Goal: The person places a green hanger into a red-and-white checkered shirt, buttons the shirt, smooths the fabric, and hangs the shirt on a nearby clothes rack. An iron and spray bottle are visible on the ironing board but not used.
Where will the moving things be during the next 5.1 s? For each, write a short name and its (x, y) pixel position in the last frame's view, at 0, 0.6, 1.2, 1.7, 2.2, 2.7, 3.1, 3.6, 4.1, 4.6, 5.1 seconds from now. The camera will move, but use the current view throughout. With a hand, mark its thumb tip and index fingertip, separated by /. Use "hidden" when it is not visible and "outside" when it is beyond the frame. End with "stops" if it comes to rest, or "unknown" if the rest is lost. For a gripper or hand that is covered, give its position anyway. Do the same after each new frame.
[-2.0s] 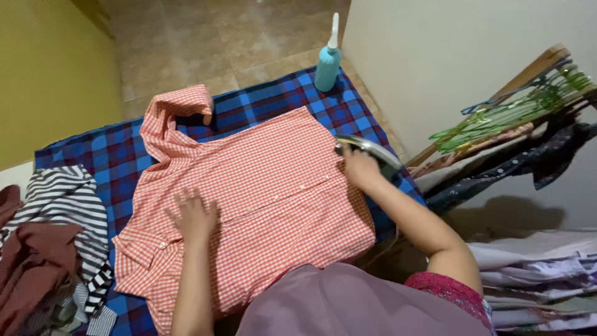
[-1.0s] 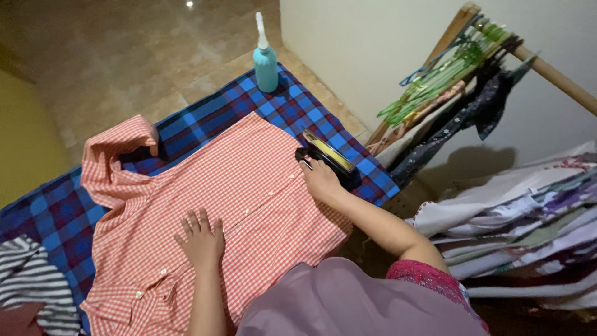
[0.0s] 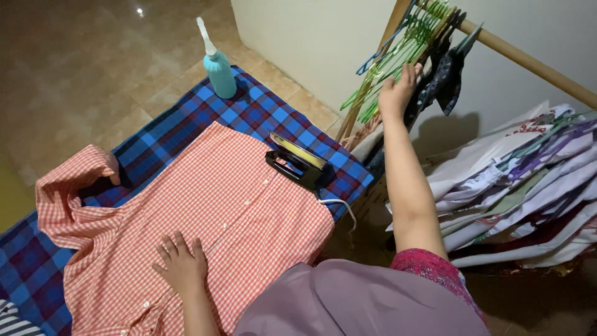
red-and-white checkered shirt: (207, 231) (207, 231) (207, 231) (207, 231) (207, 231) (207, 231) (208, 245) (211, 236) stops
green wire hanger: hidden hidden (412, 78) (410, 74) (370, 126) (239, 191) (199, 266) (213, 297) (162, 293) (153, 282) (132, 299)
left hand: (197, 239)/(176, 233) (197, 239)/(174, 234) (196, 240)/(175, 235) (197, 241)/(175, 236) (195, 241)/(173, 236) (186, 269)/(166, 265) (143, 320)/(126, 317) (120, 299)/(118, 299) (186, 302)/(183, 296) outside (168, 298)/(163, 301)
right hand: (394, 77)/(406, 63) (403, 82)/(409, 67) (417, 80)/(417, 76) (413, 73)/(411, 74) (378, 116)/(375, 116) (263, 220)/(250, 212) (237, 269)/(226, 271) (245, 292)/(237, 298) (182, 297)/(182, 298) (160, 303)/(165, 296) (139, 270)/(135, 266)

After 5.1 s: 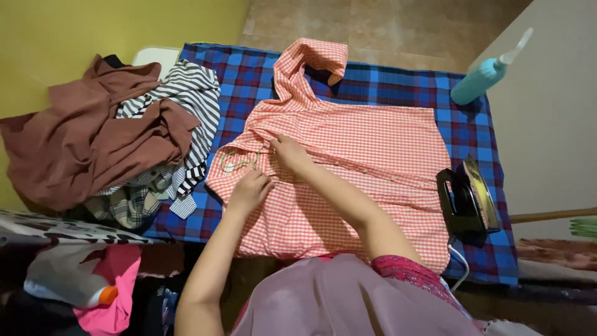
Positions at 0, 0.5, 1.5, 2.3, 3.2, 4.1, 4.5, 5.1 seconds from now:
left hand: (273, 183)/(268, 182) (271, 189)/(259, 172) (271, 187)/(266, 184) (255, 188)/(254, 183) (262, 175)/(264, 171) (264, 169)/(262, 163) stops
right hand: (274, 149)/(273, 144) (292, 153)/(291, 147) (281, 161)/(278, 153) (267, 170)/(269, 163) (262, 171)/(261, 167) (261, 166)/(259, 163) (263, 166)/(263, 167) (262, 170)/(264, 171)

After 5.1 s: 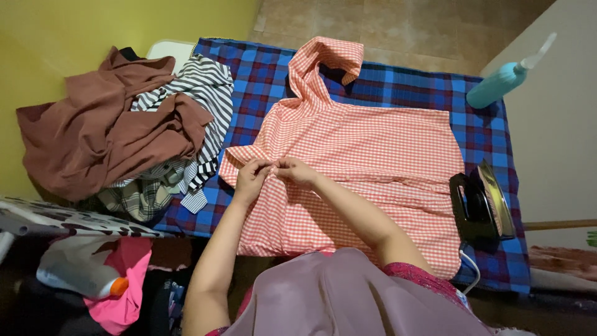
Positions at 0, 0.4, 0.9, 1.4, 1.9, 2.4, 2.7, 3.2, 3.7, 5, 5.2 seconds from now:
red-and-white checkered shirt: (345, 175) (345, 177) (344, 174) (342, 174) (339, 174) (339, 173) (337, 176) (340, 180) (335, 181) (340, 203) (335, 228)
green wire hanger: hidden hidden hidden (238, 167) (238, 167) (237, 167) (237, 167) (228, 167) (218, 167) (339, 147) (343, 162)
left hand: (270, 167)/(272, 163) (267, 166)/(269, 162) (266, 167)/(262, 163) (272, 170)/(272, 170) (276, 186)/(274, 181) (251, 167)/(248, 164) (243, 166)/(238, 168) (236, 165)/(226, 162) (194, 158)/(193, 157) (227, 196)/(241, 190) (210, 206)/(215, 218)
right hand: (270, 170)/(272, 171) (269, 173)/(269, 168) (269, 170)/(268, 171) (286, 155)/(281, 152) (286, 170)/(285, 165) (301, 170)/(302, 163) (383, 178)/(384, 167) (447, 196)/(449, 187) (464, 192)/(464, 190) (409, 199)/(415, 199) (446, 246)/(441, 247)

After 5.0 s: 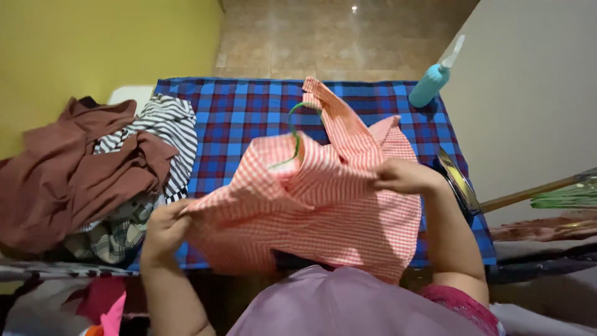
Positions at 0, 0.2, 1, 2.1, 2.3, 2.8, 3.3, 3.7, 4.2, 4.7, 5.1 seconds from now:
red-and-white checkered shirt: (308, 203) (302, 225) (306, 147) (303, 154) (301, 159) (291, 165) (298, 165) (296, 167) (302, 167) (308, 175) (307, 181)
green wire hanger: (296, 149) (296, 159) hidden hidden hidden hidden hidden hidden (302, 77) stops
left hand: (195, 214)/(209, 206) (177, 224)/(185, 236) (243, 84)/(238, 78) (302, 200)/(301, 202) (267, 200)/(271, 202) (242, 213)/(233, 215) (242, 212)/(225, 208) (285, 242)/(285, 225) (281, 227)/(278, 228) (305, 151)/(302, 145) (299, 131)/(298, 128)
right hand: (371, 190)/(376, 189) (403, 224)/(401, 227) (364, 88)/(369, 80) (359, 184)/(365, 182) (360, 178)/(368, 171) (374, 172)/(372, 172) (365, 202)/(365, 199) (373, 190)/(377, 177) (407, 259)/(409, 259) (318, 149)/(317, 145) (304, 130)/(303, 127)

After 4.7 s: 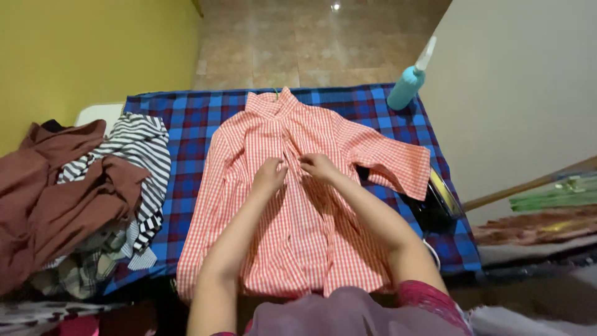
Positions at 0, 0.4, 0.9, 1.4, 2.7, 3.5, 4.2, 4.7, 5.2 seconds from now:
left hand: (286, 169)/(283, 163) (280, 148)/(278, 145) (275, 146)/(275, 147) (275, 140)/(275, 141) (279, 145)/(278, 140) (276, 144)/(275, 141) (283, 145)/(278, 140) (278, 147)/(277, 149) (277, 144)/(277, 147)
right hand: (300, 167)/(298, 162) (285, 146)/(284, 142) (289, 147)/(290, 145) (278, 141)/(278, 136) (279, 140)/(280, 138) (279, 143)/(280, 137) stops

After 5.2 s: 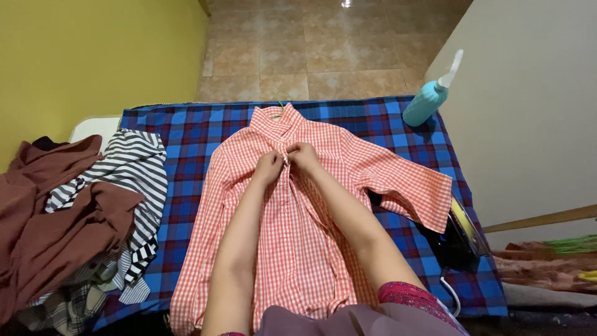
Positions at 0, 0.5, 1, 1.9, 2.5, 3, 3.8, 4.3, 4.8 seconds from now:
left hand: (283, 156)/(282, 160) (296, 204)/(288, 199) (278, 197)/(278, 196) (283, 184)/(282, 186) (287, 184)/(285, 182) (284, 182)/(282, 178) (282, 182)/(284, 182) (284, 217)/(286, 206) (288, 214)/(285, 211)
right hand: (287, 158)/(286, 152) (297, 188)/(296, 182) (292, 193)/(294, 188) (287, 188)/(286, 183) (288, 182)/(285, 178) (285, 180)/(285, 177) (286, 179)/(284, 168) (299, 215)/(301, 211) (291, 213)/(295, 209)

